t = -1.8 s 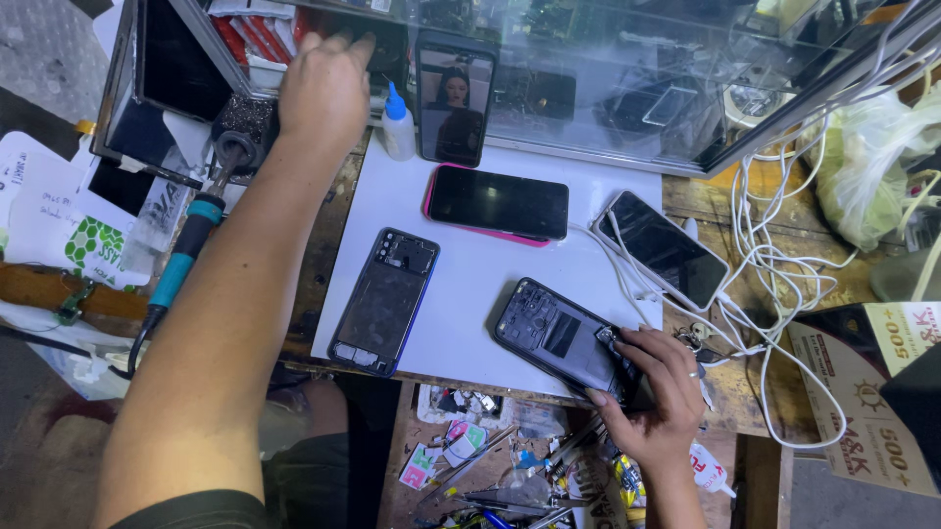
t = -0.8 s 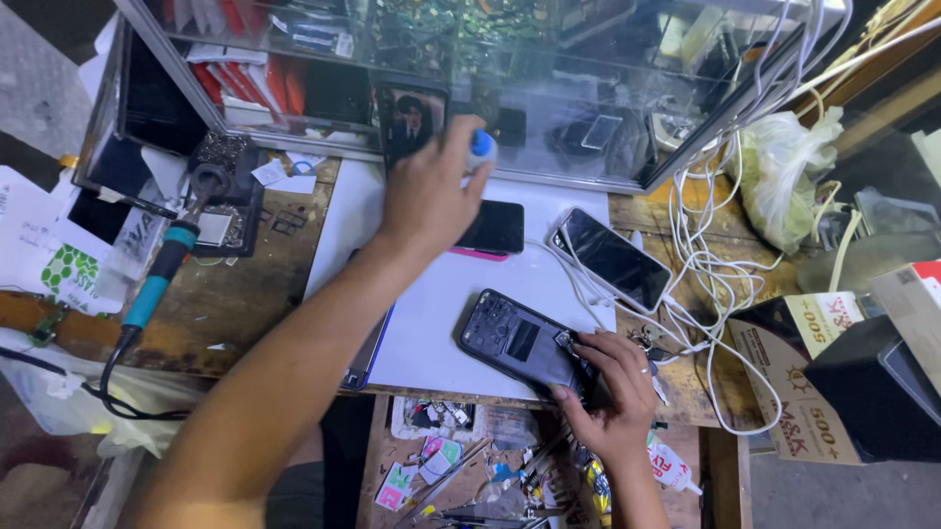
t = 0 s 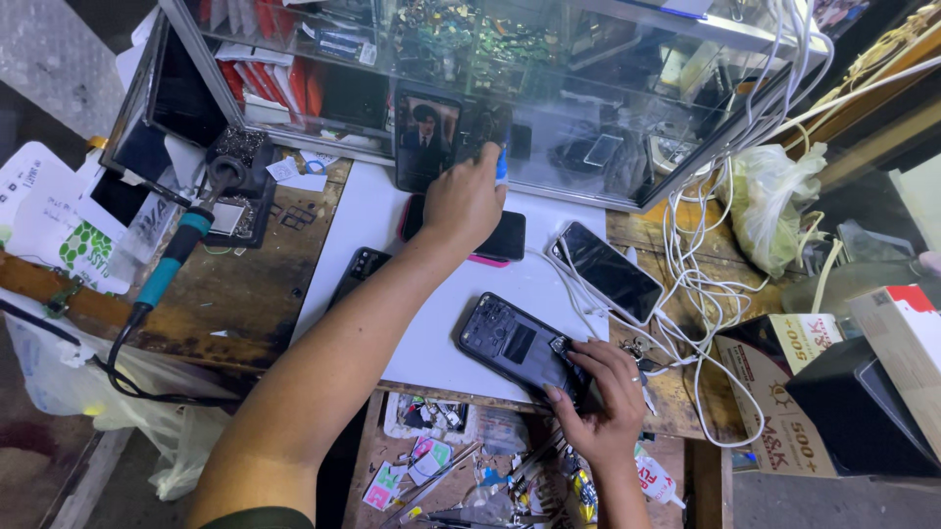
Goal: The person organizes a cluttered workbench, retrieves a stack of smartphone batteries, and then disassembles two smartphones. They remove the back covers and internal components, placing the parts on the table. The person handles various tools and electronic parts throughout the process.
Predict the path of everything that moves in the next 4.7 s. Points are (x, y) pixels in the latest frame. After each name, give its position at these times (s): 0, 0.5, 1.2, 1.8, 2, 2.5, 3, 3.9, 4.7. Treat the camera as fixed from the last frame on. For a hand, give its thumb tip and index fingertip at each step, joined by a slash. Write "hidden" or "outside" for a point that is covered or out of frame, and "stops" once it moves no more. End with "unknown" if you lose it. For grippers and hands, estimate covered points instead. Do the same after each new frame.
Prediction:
blue-edged phone with exposed back: (359, 273) (359, 273) (319, 336) (289, 340) (281, 226) (318, 165) (334, 184) (333, 140) (338, 106)
black phone inner frame: (525, 348) (527, 349) (557, 342) (575, 345) (576, 340) (567, 335) (563, 337) (572, 332) (562, 340)
left hand: (505, 187)/(490, 158) (465, 332)/(456, 305) (338, 373)/(291, 368) (284, 373)/(274, 338) (284, 273)/(257, 250) (301, 208)/(277, 189) (312, 233)/(287, 212) (321, 174)/(298, 154) (346, 110)/(320, 96)
right hand: (550, 382)/(573, 353) (528, 397)/(567, 332) (560, 383)/(602, 336) (580, 385)/(616, 345) (581, 382)/(618, 341) (576, 379)/(615, 336) (571, 381)/(613, 336) (580, 377)/(617, 338) (568, 382)/(611, 340)

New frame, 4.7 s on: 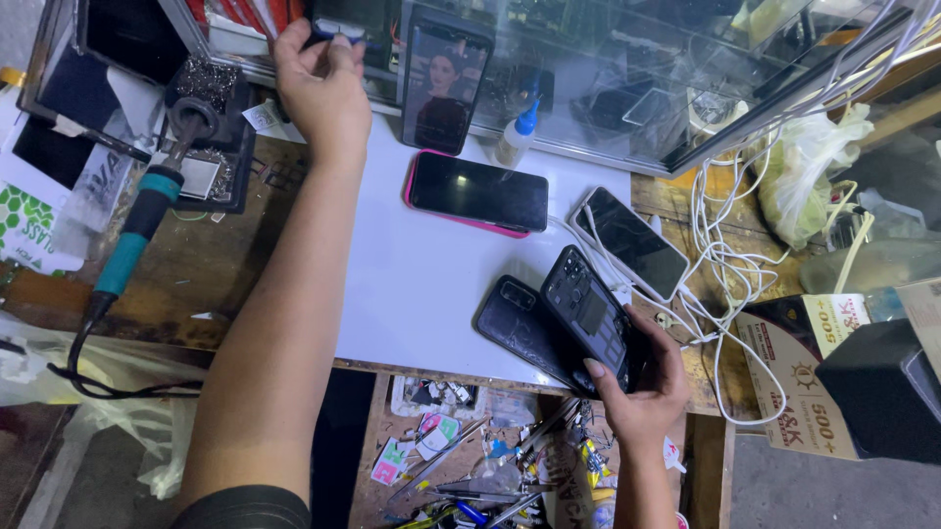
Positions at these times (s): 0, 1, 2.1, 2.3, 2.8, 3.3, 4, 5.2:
black phone inner frame: (590, 316) (389, 338) (397, 314) stops
light blue back cover with black inside: (526, 328) (556, 337) (549, 331) (547, 364) (519, 440) (499, 465) (340, 479) (445, 454)
dark gray phone case: hidden hidden hidden hidden (532, 456) (514, 451) (581, 458) (597, 394)
left hand: (340, 36)/(306, 17) (329, 350)/(322, 316) (349, 400)/(319, 363) (432, 427)/(420, 385) (483, 440)/(466, 399) (487, 451)/(466, 428) (298, 442)/(291, 425) (408, 485)/(401, 472)
right hand: (592, 360)/(639, 316) (567, 385)/(611, 315) (554, 387)/(606, 332) (551, 426)/(602, 354) (523, 504)/(566, 413) (507, 522)/(547, 430) (651, 483)/(537, 442) (578, 459)/(619, 373)

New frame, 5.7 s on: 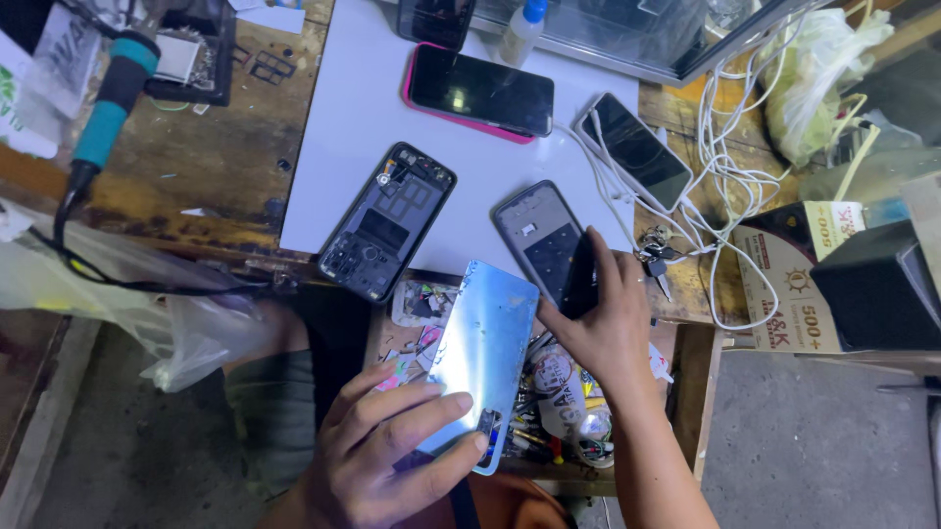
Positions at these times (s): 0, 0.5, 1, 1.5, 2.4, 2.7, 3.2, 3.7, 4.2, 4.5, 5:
light blue back cover with black inside: (478, 367) (492, 383) (478, 389) (486, 393) (484, 419) (485, 407) (483, 408) (503, 405) (501, 412) (499, 408) (490, 432)
left hand: (469, 447)/(480, 443) (460, 374)/(450, 359) (461, 352)/(447, 344) (462, 363)/(461, 328) (462, 374)/(464, 350) (459, 371)/(463, 343) (457, 365)/(461, 347) (446, 356)/(456, 349) (445, 351)/(449, 356) (450, 362)/(457, 363) (457, 430)/(458, 421)
right hand: (541, 299)/(595, 228) (505, 396)/(508, 349) (503, 371)/(502, 362) (504, 377)/(504, 369) (485, 388)/(491, 389) (487, 386)/(493, 388) (485, 389)/(487, 385) (521, 402)/(466, 370) (519, 395)/(489, 379) (502, 404)/(486, 380) (497, 447)/(483, 437)

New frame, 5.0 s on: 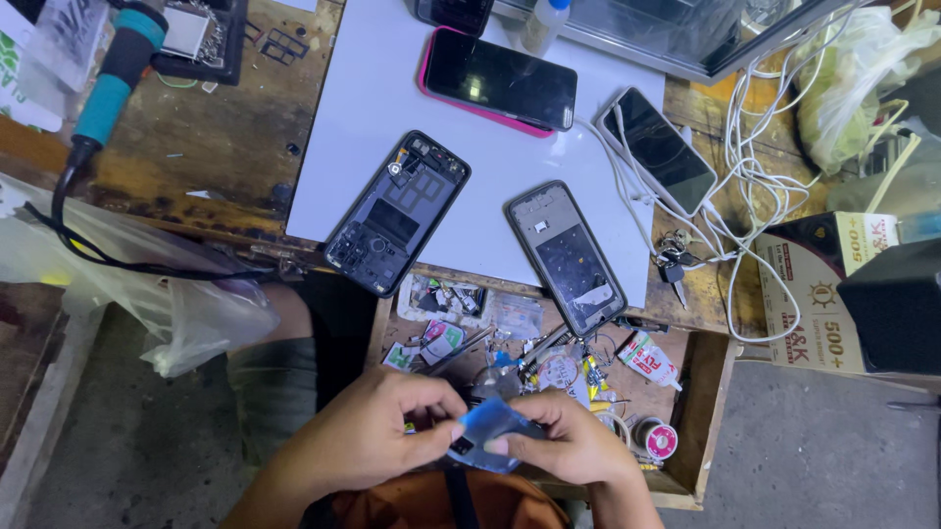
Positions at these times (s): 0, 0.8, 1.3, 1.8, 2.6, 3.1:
light blue back cover with black inside: (493, 436) (418, 211) (401, 201) stops
left hand: (459, 433)/(460, 423) (369, 276)/(366, 256) (364, 283)/(358, 253) (409, 284)/(354, 258) (406, 281)/(358, 228) (398, 278)/(332, 218)
right hand: (498, 451)/(485, 439) (606, 367)/(599, 333) (613, 350)/(613, 323) (624, 338)/(626, 319) (627, 311)/(630, 291) (647, 280)/(660, 251)

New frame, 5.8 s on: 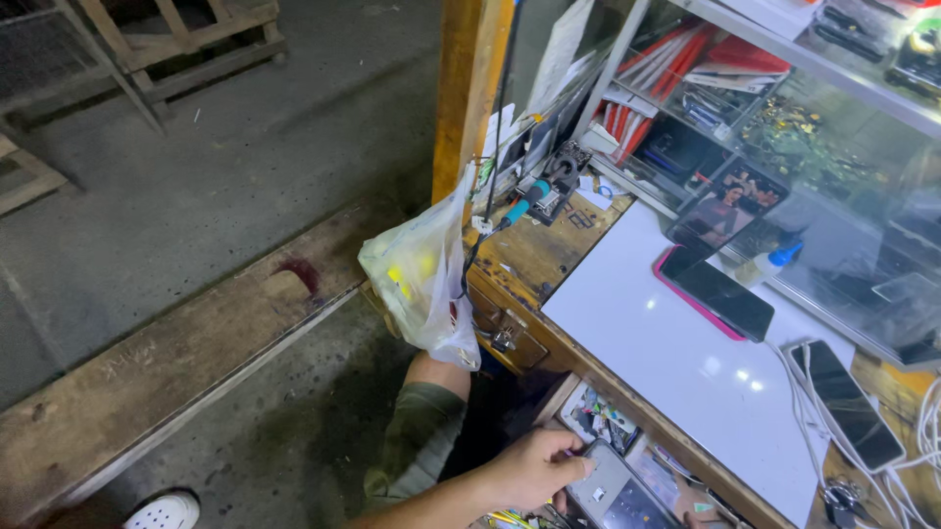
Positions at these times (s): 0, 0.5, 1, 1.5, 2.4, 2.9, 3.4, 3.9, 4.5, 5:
dark gray phone case: (617, 495) (623, 379) (626, 214) (663, 159) hidden hidden hidden hidden hidden hidden
left hand: (590, 469)/(587, 473) (585, 423)/(592, 387) (616, 251)/(616, 237) (669, 166)/(667, 163) (584, 260)/(577, 264) (595, 241)/(593, 236) (576, 262)/(581, 270) (566, 268)/(566, 272) (574, 268)/(584, 265) (611, 219)/(619, 200)

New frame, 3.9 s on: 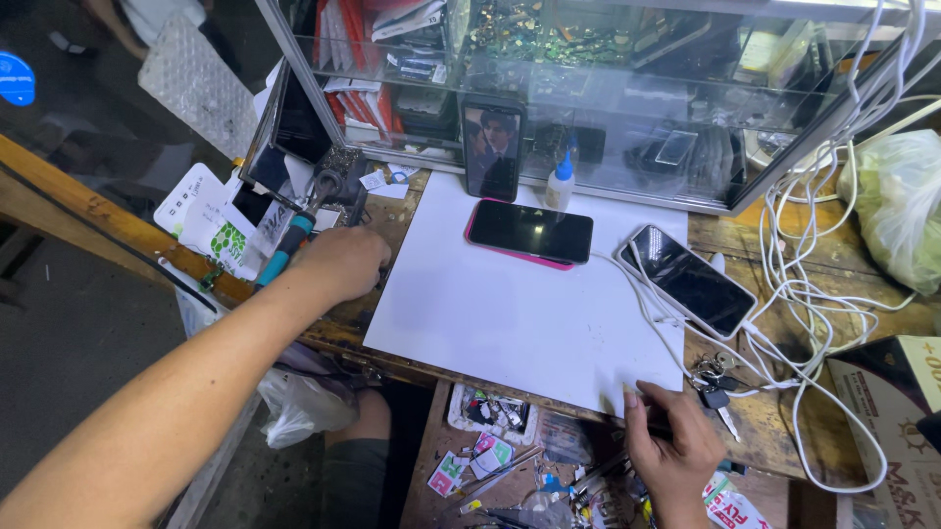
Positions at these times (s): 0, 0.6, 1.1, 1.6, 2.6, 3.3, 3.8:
left hand: (368, 266)/(375, 268) (374, 262)/(388, 253) (368, 203)/(366, 179) (362, 194)/(361, 195) (401, 188)/(397, 186) (389, 185)/(376, 173) (396, 201)/(396, 182)

